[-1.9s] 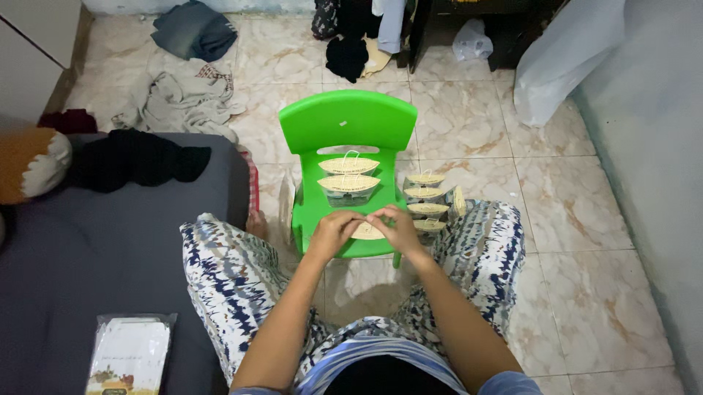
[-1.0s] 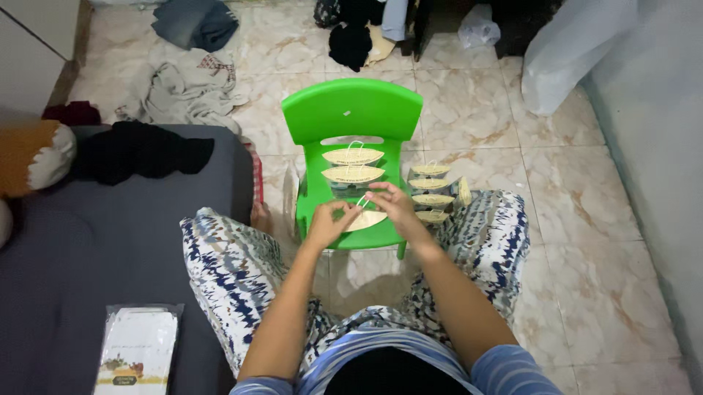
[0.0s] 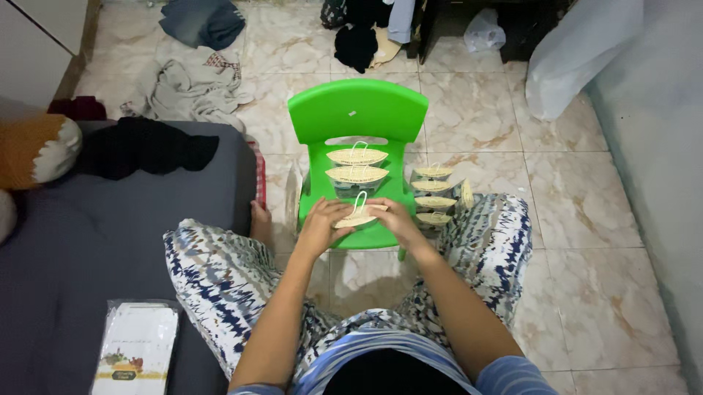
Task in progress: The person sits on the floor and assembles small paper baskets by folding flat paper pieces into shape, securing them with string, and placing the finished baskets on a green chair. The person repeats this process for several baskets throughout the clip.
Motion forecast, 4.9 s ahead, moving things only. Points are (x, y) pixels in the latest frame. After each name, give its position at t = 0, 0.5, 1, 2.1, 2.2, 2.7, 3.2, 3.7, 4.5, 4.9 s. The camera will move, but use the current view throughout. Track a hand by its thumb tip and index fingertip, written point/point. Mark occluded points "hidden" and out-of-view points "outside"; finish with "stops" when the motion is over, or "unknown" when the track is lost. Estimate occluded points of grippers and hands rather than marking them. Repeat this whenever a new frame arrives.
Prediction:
cream printed paper basket with string handle: (358, 217) (358, 220) (357, 214) (364, 217) (366, 218) (365, 216) (403, 189) (403, 170) (390, 162) (390, 162)
left hand: (354, 233)/(353, 208) (343, 212)/(347, 214) (337, 206)/(347, 202) (354, 218)/(355, 210) (355, 218)/(356, 210) (353, 212)/(353, 202) (358, 200)/(355, 187) (366, 200)/(364, 186) (335, 194)/(334, 186) (282, 177)/(279, 174)
right hand: (370, 207)/(365, 203) (373, 208)/(366, 204) (375, 205)/(370, 201) (375, 197)/(376, 202) (376, 200)/(378, 206) (375, 227)/(378, 199) (413, 208)/(427, 189) (398, 188)/(418, 171) (393, 207)/(412, 187) (322, 213)/(322, 208)

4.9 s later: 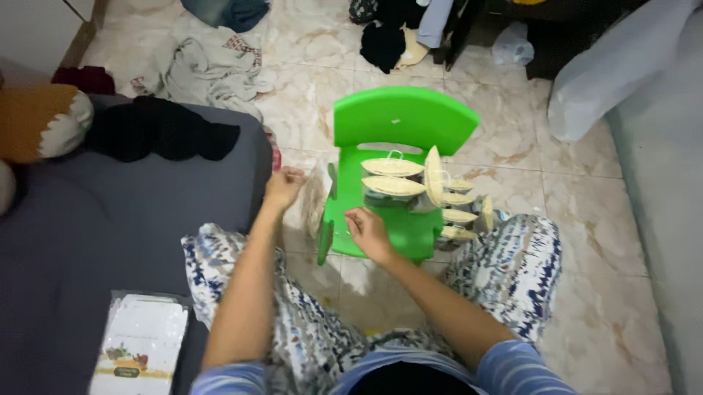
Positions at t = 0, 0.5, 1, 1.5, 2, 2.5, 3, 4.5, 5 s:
cream printed paper basket with string handle: hidden (320, 187) (326, 180) (382, 203) (399, 202) (387, 207) (387, 214) (412, 240) (407, 237)
left hand: (306, 176)/(303, 172) (318, 189)/(315, 181) (323, 196)/(319, 190) (348, 193)/(346, 183) (392, 223)/(352, 178) (411, 246)/(371, 176) (404, 227)/(384, 189) (417, 279)/(408, 218) (405, 262)/(405, 234)
right hand: (348, 219)/(348, 214) (325, 187)/(331, 181) (335, 197)/(340, 187) (422, 212)/(428, 191) (421, 225)/(417, 215) (397, 249)/(395, 231) (373, 263)/(392, 225) (402, 284)/(426, 225) (405, 264)/(414, 234)

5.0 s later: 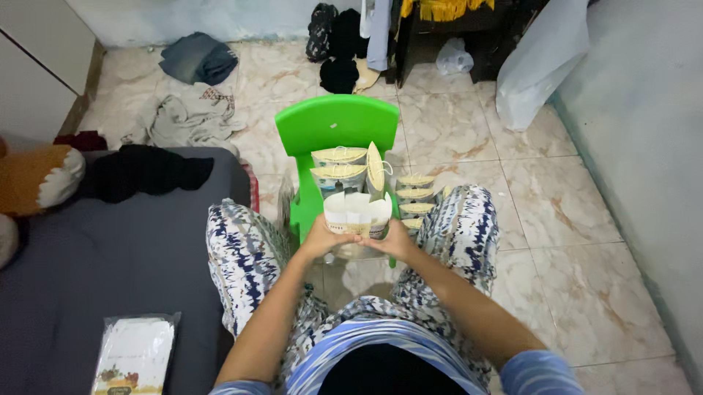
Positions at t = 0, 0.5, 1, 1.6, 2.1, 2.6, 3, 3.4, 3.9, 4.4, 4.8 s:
cream printed paper basket with string handle: (358, 217) (343, 206) (349, 211) (344, 201) (378, 202) (361, 223) (347, 202) (352, 206) (357, 208) (363, 211) (363, 213)
left hand: (357, 237)/(355, 214) (354, 234)/(338, 201) (354, 241)/(341, 202) (360, 226)/(326, 191) (364, 237)/(347, 209) (359, 252)/(349, 205) (355, 230)/(329, 196) (357, 234)/(331, 197) (355, 234)/(332, 194) (362, 236)/(333, 195) (364, 241)/(335, 196)
right hand: (361, 242)/(368, 216) (360, 238)/(388, 201) (348, 244)/(356, 216) (354, 235)/(381, 206) (357, 227)/(400, 182) (360, 243)/(389, 186) (347, 242)/(356, 218) (349, 241)/(354, 215) (355, 235)/(355, 220) (360, 234)/(373, 207) (354, 242)/(357, 213)

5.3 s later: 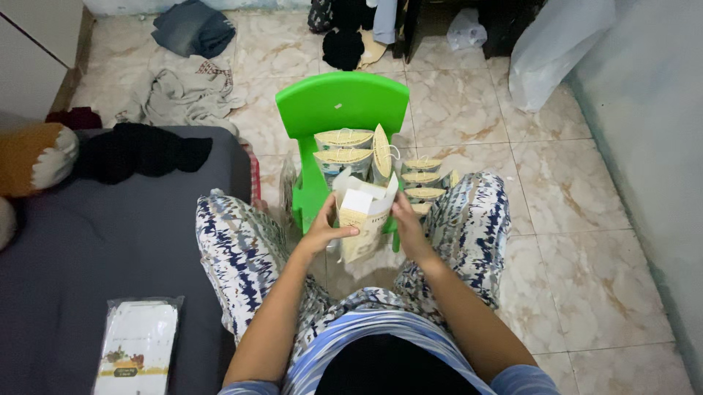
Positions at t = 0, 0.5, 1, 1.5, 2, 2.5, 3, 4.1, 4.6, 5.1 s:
cream printed paper basket with string handle: (364, 214) (359, 201) (360, 199) (354, 198) (356, 205) (363, 203) (361, 208) (362, 202) (370, 211) (364, 221)
left hand: (357, 232)/(342, 188) (348, 210)/(338, 186) (361, 215)/(342, 190) (348, 210)/(336, 187) (346, 202)/(343, 192) (351, 208)/(343, 185) (352, 204)/(349, 195) (368, 224)/(345, 195) (369, 235)/(339, 185) (361, 222)/(350, 200)
right hand: (394, 204)/(389, 186) (375, 210)/(383, 187) (373, 211)/(384, 186) (367, 213)/(373, 193) (368, 215)/(375, 205) (376, 204)/(378, 204) (373, 207)/(383, 193) (358, 228)/(384, 200) (370, 230)/(373, 207) (378, 213)/(381, 205)

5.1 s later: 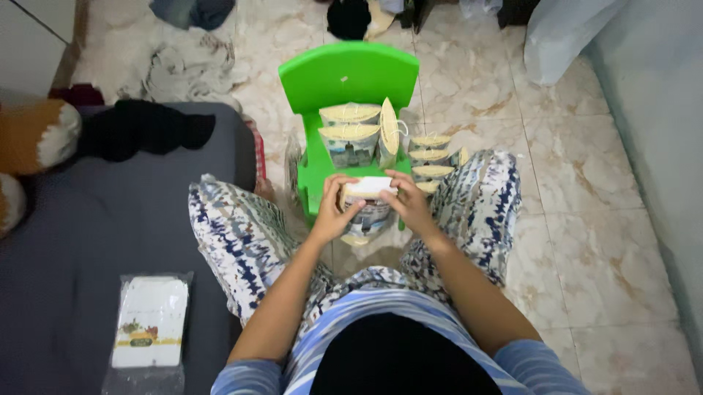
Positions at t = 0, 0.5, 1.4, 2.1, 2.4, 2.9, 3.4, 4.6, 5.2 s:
cream printed paper basket with string handle: (368, 204) (369, 202) (354, 194) (357, 190) (360, 191) (365, 194) (361, 197) (348, 194) (351, 191)
left hand: (364, 205)/(353, 182) (370, 217)/(354, 182) (363, 214)/(362, 186) (365, 210)/(361, 183) (360, 208)/(355, 180) (366, 210)/(352, 179) (357, 200)/(345, 174) (339, 185)/(334, 181) (381, 225)/(381, 209)
right hand: (382, 195)/(385, 188) (371, 198)/(382, 183) (378, 197)/(383, 197) (374, 194)/(387, 191) (375, 198)/(381, 190) (374, 196)/(384, 172) (370, 199)/(377, 179) (361, 209)/(377, 174) (390, 187)/(371, 204)

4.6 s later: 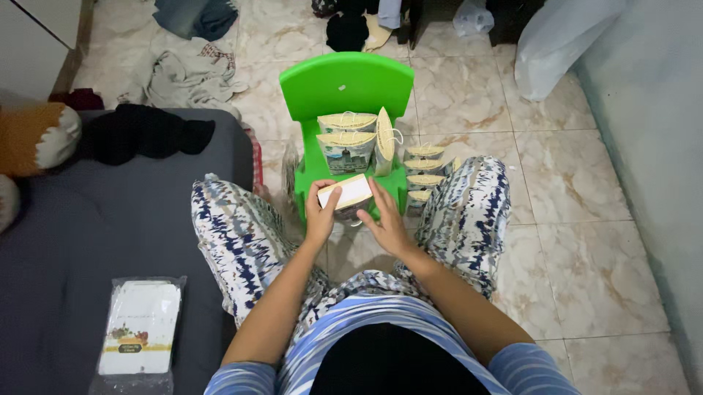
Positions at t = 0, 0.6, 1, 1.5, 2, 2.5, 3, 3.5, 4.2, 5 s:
cream printed paper basket with string handle: (347, 197) (350, 195) (375, 173) (334, 188) (366, 199) (366, 200) (359, 196) (368, 208) (357, 189) (361, 202)
left hand: (338, 189)/(334, 186) (378, 227)/(379, 212) (353, 201)/(321, 175) (363, 211)/(314, 179) (371, 231)/(344, 177) (366, 227)/(345, 176) (365, 226)/(336, 179) (359, 233)/(353, 189) (340, 196)/(339, 183) (352, 192)/(345, 188)
right hand: (359, 212)/(375, 179) (387, 192)/(369, 209) (386, 195)/(385, 186) (359, 225)/(368, 196) (395, 192)/(387, 192) (395, 194)/(386, 195) (402, 193)/(399, 191) (397, 196)/(384, 178) (372, 203)/(383, 187) (371, 196)/(381, 188)

